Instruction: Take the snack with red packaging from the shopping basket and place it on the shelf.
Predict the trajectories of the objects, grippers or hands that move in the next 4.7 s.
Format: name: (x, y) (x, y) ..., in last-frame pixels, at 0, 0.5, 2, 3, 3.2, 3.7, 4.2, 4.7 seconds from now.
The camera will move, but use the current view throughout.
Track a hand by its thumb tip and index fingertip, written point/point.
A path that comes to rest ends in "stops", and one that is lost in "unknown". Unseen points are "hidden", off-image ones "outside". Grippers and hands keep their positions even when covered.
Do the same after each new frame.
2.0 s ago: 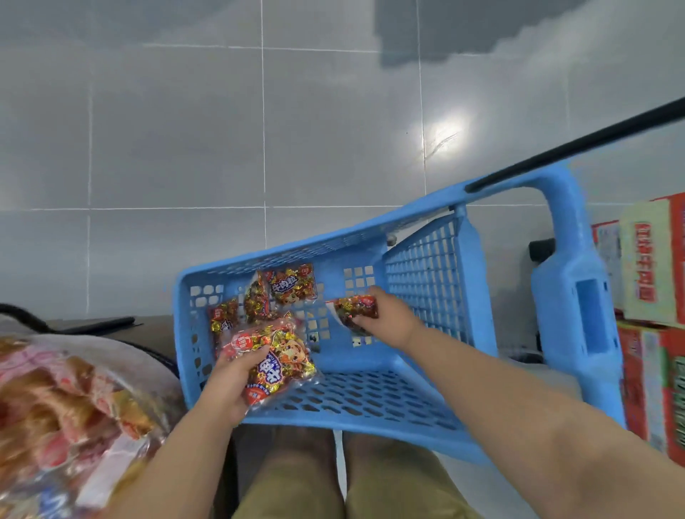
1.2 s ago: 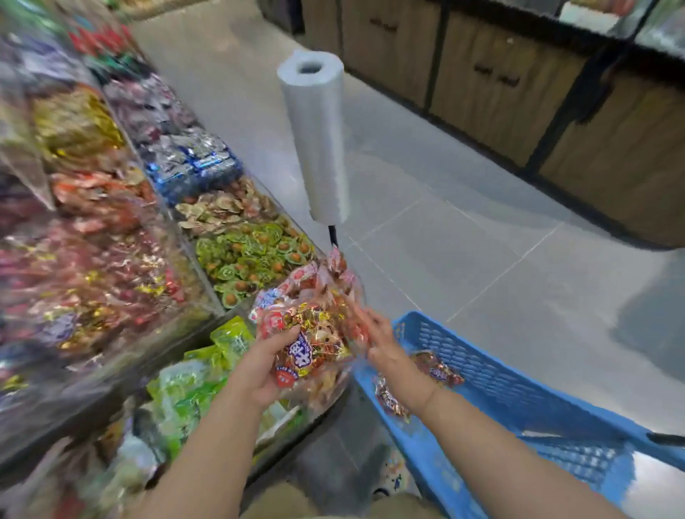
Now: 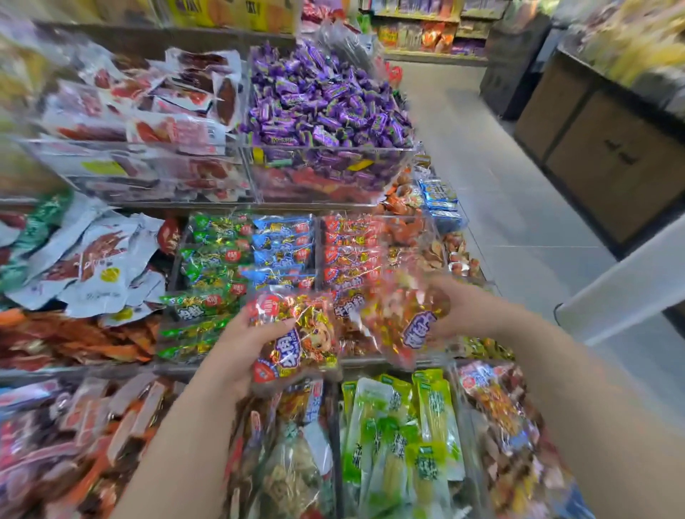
red snack packet: (405, 316) (347, 324) (348, 320) stops
red snack packet: (294, 338) (278, 315) (286, 298) (291, 300) (297, 301) (351, 300) (440, 276) (405, 234)
red snack packet: hidden hidden hidden hidden hidden (323, 301) (365, 307) (352, 286)
left hand: (295, 324)/(284, 307) (272, 304)/(265, 289) (286, 293)/(277, 278) (289, 294)/(282, 280) (294, 294)/(288, 281) (362, 300)/(333, 279) (382, 261)/(358, 260) (354, 241)/(314, 246)
right hand: (427, 334)/(411, 297) (346, 319)/(331, 302) (345, 323)/(331, 276) (330, 303)/(343, 240) (327, 305)/(334, 252) (390, 269)/(384, 249) (457, 277)/(477, 272) (408, 243)/(425, 223)

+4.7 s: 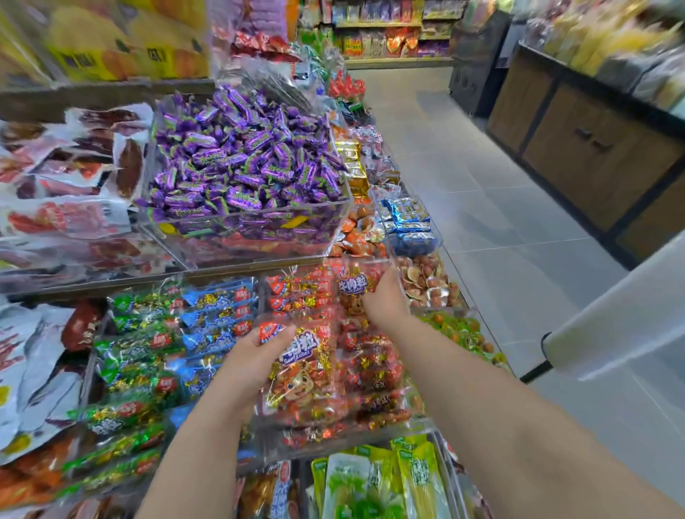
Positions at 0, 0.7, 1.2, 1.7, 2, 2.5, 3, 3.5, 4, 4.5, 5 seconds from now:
red snack packet: (362, 285) (357, 279) (357, 264) (357, 264) (357, 264) (357, 264) (357, 264) (357, 264) (357, 264) (357, 264) hidden
red snack packet: (299, 366) (298, 358) (326, 334) (366, 279) (363, 288) (368, 300) (365, 290) (360, 291) stops
left hand: (292, 317)/(255, 317) (291, 312)/(269, 315) (337, 302)/(330, 294) (273, 301)/(254, 297) (270, 305)/(254, 298) (270, 307)/(253, 299) (270, 307)/(255, 298) (271, 307)/(254, 298) (269, 308)/(252, 298) (270, 306)/(261, 306) (514, 498)/(517, 491)
right hand: (368, 294)/(385, 267) (366, 303)/(358, 283) (329, 339)/(327, 311) (368, 290)/(385, 263) (369, 310)/(398, 258) (386, 294)/(397, 285) (368, 266)/(337, 261) (359, 307)/(351, 266) (365, 299)/(347, 262) (368, 320)/(350, 280) outside

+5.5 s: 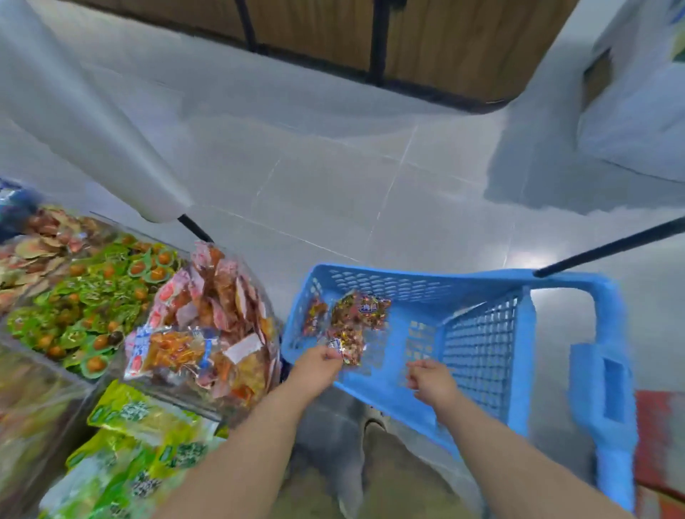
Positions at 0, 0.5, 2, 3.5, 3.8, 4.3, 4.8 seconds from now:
red snack packet: (371, 310) (371, 310) (369, 328) (373, 318) (328, 293) (1, 399) outside
red snack packet: (346, 310) (346, 310) (353, 325) (338, 317) (296, 299) outside outside
red snack packet: hidden hidden hidden (328, 312) (283, 299) outside hidden
left hand: (344, 362)/(342, 365) (361, 335)/(332, 309) (364, 309)/(359, 316) (344, 305)/(345, 311) (310, 292)/(298, 290) outside outside
right hand: (413, 369)/(409, 372) (394, 356)/(392, 354) (376, 319)/(378, 318) (372, 319)/(370, 313) (325, 288)/(326, 284) (14, 377)/(41, 357) outside

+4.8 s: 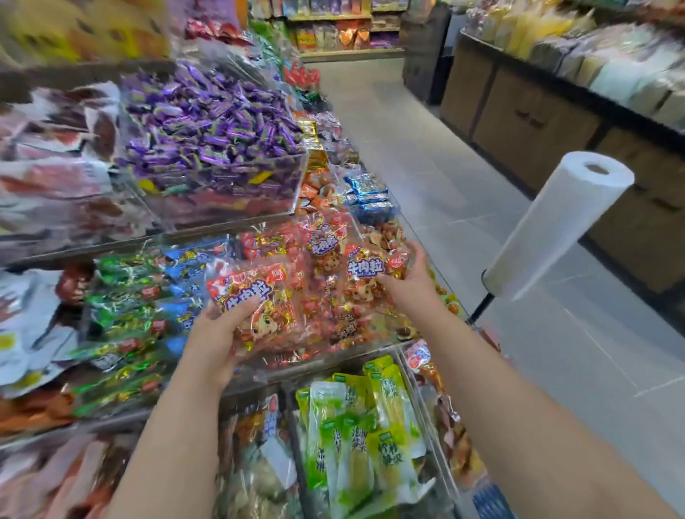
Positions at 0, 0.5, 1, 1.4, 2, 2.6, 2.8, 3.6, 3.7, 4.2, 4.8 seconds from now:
red snack packet: (376, 273) (326, 262) (323, 254) (328, 241) stops
red snack packet: (257, 304) (252, 287) (267, 278) (282, 278) (353, 244) (334, 261) stops
red snack packet: hidden hidden hidden hidden (280, 270) (283, 269) (295, 272) (342, 284) (344, 283) (346, 283) hidden
left hand: (260, 300)/(250, 295) (253, 275)/(237, 278) (270, 267)/(258, 265) (285, 260)/(270, 264) (273, 256)/(268, 259) (279, 276)/(262, 273) (287, 275)/(278, 271) (340, 281)/(329, 254) (345, 295)/(336, 245) (358, 296)/(339, 241) (581, 462)/(569, 467)
right hand: (378, 274)/(403, 239) (338, 262)/(334, 218) (338, 263)/(319, 225) (320, 274)/(323, 229) (361, 248)/(375, 221) (333, 283)/(321, 247) (340, 272)/(311, 242) (397, 281)/(394, 268) (393, 286)/(389, 274) (409, 312)/(403, 305) (586, 511)/(580, 514)

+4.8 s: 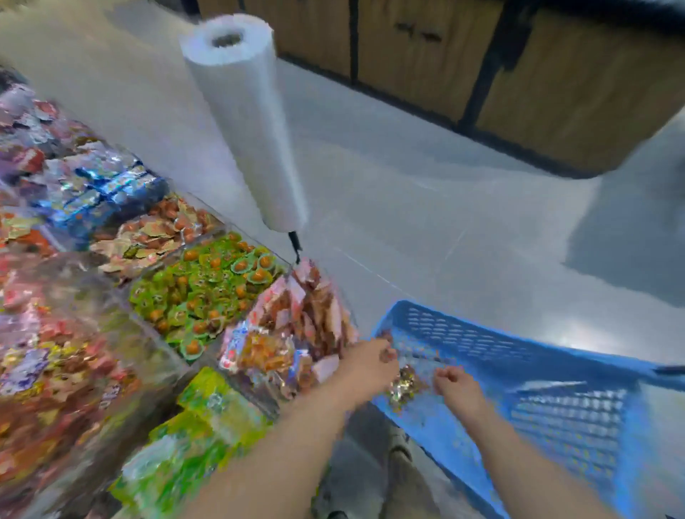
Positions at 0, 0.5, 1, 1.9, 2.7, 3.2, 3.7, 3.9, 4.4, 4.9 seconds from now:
red snack packet: hidden (391, 343) (390, 349) (362, 293) (36, 367) (108, 370) (110, 368) (73, 363) (84, 351) (84, 351)
red snack packet: (404, 387) (404, 387) (405, 387) (430, 313) (119, 326) (115, 307) (81, 333) (36, 392) (61, 392) (37, 399)
left hand: (397, 359)/(395, 366) (407, 362)/(374, 347) (385, 357)/(383, 357) (348, 281)/(340, 280) outside (36, 393)/(37, 379) (68, 383)/(35, 367) (24, 398)/outside outside/(21, 375) (62, 416)/(18, 363)
right hand: (431, 378)/(427, 386) (447, 418)/(445, 417) (415, 393)/(424, 383) (425, 322)/(428, 317) (128, 329)/(153, 286) (131, 287)/(124, 288) (91, 299)/(96, 301) (48, 353)/(54, 351) (80, 354)/(80, 350) (80, 407)/(2, 357)

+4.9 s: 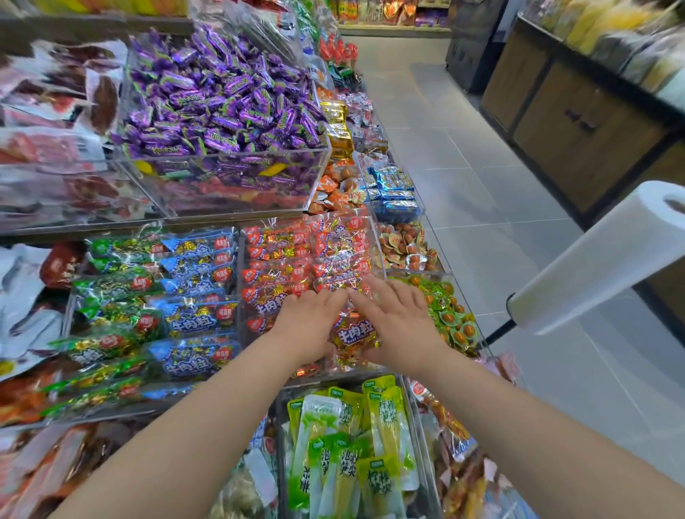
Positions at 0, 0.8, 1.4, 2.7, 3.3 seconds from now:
red snack packet: (353, 327) (348, 330) (348, 324) (348, 349) (348, 349)
left hand: (336, 342)/(343, 291) (325, 313)/(339, 295) (336, 306)/(325, 294) (248, 468)/(247, 474) (293, 377)/(280, 333)
right hand: (360, 350)/(353, 287) (364, 333)/(340, 289) (352, 325)/(330, 275) (368, 389)/(369, 342) (344, 348)/(334, 299)

